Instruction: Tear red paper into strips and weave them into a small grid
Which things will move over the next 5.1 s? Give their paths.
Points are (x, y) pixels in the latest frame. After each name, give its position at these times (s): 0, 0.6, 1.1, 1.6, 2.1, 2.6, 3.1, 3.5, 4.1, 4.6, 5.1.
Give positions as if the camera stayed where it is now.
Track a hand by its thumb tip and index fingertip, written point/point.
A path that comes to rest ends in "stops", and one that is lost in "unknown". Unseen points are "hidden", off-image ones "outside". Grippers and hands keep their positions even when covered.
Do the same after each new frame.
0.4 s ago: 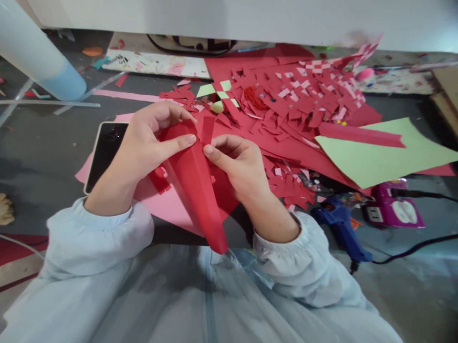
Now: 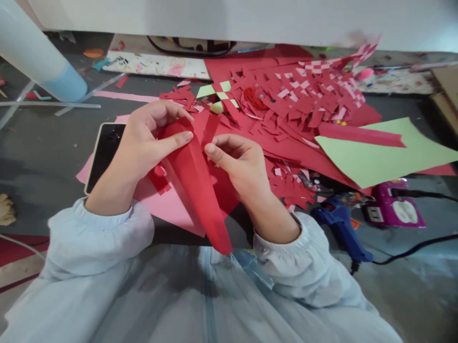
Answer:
folded red paper sheet: (196, 183) (196, 180) (200, 178) (197, 177) (198, 175) (198, 174) (202, 158) (203, 164) stops
narrow red paper strip: (210, 131) (208, 129) (214, 128) (204, 125) (212, 123) (213, 114) (224, 104) (215, 109) (207, 114) (216, 109) (210, 103)
left hand: (199, 135)/(189, 125) (202, 138)/(191, 124) (199, 131)/(188, 122) (196, 130)/(186, 119) (192, 128)/(181, 115) (189, 123)/(179, 108) (182, 112)/(161, 156) (203, 146)/(178, 165) (200, 154)/(186, 172) (204, 148)/(190, 167) (203, 142)/(188, 163)
right hand: (200, 147)/(206, 151) (199, 152)/(206, 157) (202, 147)/(211, 153) (199, 154)/(202, 154) (201, 147)/(210, 151) (204, 147)/(208, 155) (217, 134)/(219, 147) (210, 140)/(213, 151) (205, 146)/(208, 152) (208, 138)/(208, 152) (208, 138)/(209, 151)

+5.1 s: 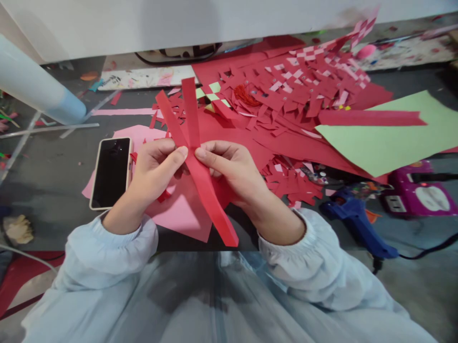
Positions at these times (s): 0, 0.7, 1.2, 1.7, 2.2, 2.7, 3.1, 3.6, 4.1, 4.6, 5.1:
folded red paper sheet: (196, 171) (194, 165) (193, 165) (193, 164) (192, 162) (189, 155) (190, 157) (188, 153) (186, 147) (184, 143) (183, 142)
narrow red paper strip: (191, 114) (190, 114) (193, 111) (202, 107) (201, 105) (191, 112) (199, 106) (193, 123) (196, 114) (191, 109) (196, 114)

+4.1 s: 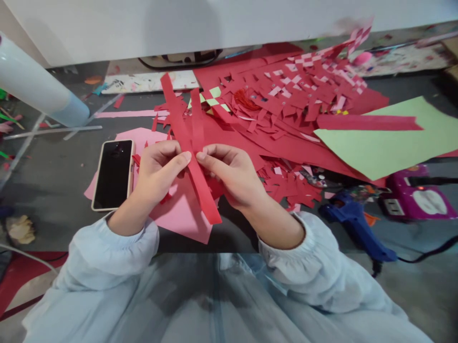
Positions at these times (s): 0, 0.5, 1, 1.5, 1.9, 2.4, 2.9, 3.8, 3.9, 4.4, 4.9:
folded red paper sheet: (188, 150) (186, 146) (185, 145) (182, 142) (184, 140) (181, 139) (176, 133) (178, 131) (177, 132) (176, 131) (174, 129)
narrow red paper strip: (198, 118) (193, 114) (198, 118) (188, 113) (198, 127) (201, 127) (200, 147) (201, 139) (201, 140) (199, 143) (200, 139)
left hand: (193, 154)/(180, 173) (191, 150)/(180, 171) (196, 154)/(184, 170) (193, 149)/(181, 168) (202, 159)/(185, 173) (197, 156)/(189, 172) (200, 152)/(185, 169) (202, 158)/(184, 173) (201, 157)/(185, 172) (200, 151)/(185, 167) (199, 148)/(184, 165)
right hand: (193, 153)/(199, 161) (194, 152)/(198, 162) (194, 155)/(200, 163) (195, 153)/(201, 161) (192, 166)/(204, 161) (196, 154)/(204, 157) (195, 156)/(203, 161) (194, 159)/(205, 163) (194, 158)/(205, 162) (196, 154)/(202, 161) (199, 152)/(206, 158)

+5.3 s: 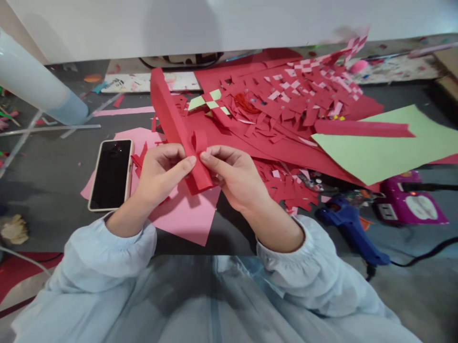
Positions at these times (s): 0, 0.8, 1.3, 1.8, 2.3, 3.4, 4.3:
right hand: (197, 155)/(204, 159) (196, 160)/(205, 164) (199, 151)/(205, 160) (195, 165)/(206, 168) (195, 156)/(204, 165) (195, 161)/(206, 166) (200, 155)/(208, 162)

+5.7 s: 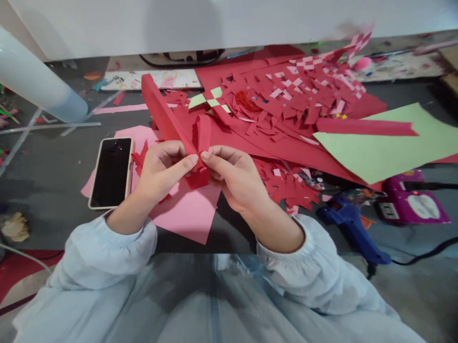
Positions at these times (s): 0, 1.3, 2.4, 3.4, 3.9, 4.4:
narrow red paper strip: (204, 132) (205, 128) (222, 123) (188, 154) (175, 150) (193, 164)
left hand: (207, 158)/(190, 170) (206, 153)/(186, 167) (211, 159)/(201, 167) (181, 134)/(203, 149) (180, 131)/(192, 140) (201, 150)/(197, 165)
right hand: (199, 153)/(204, 160) (204, 149)/(208, 157) (217, 138)/(220, 145) (195, 171)/(196, 169) (184, 207)/(184, 205) (195, 176)/(200, 173)

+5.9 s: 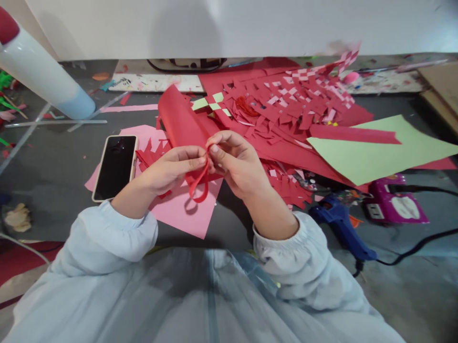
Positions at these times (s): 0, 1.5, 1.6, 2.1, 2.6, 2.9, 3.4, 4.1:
narrow red paper strip: (199, 181) (205, 172) stops
left hand: (215, 162)/(208, 167) (206, 163)/(197, 163) (206, 164)/(198, 164) (209, 162)/(201, 162) (210, 158)/(199, 162) (211, 158)/(199, 162) (211, 156)/(202, 160) (212, 160)/(203, 161)
right hand: (208, 146)/(211, 144) (212, 162)/(210, 163) (212, 162)/(210, 164) (211, 160)/(213, 162) (211, 159)/(210, 159) (211, 159)/(210, 159) (215, 160)/(217, 165) (207, 148)/(207, 153)

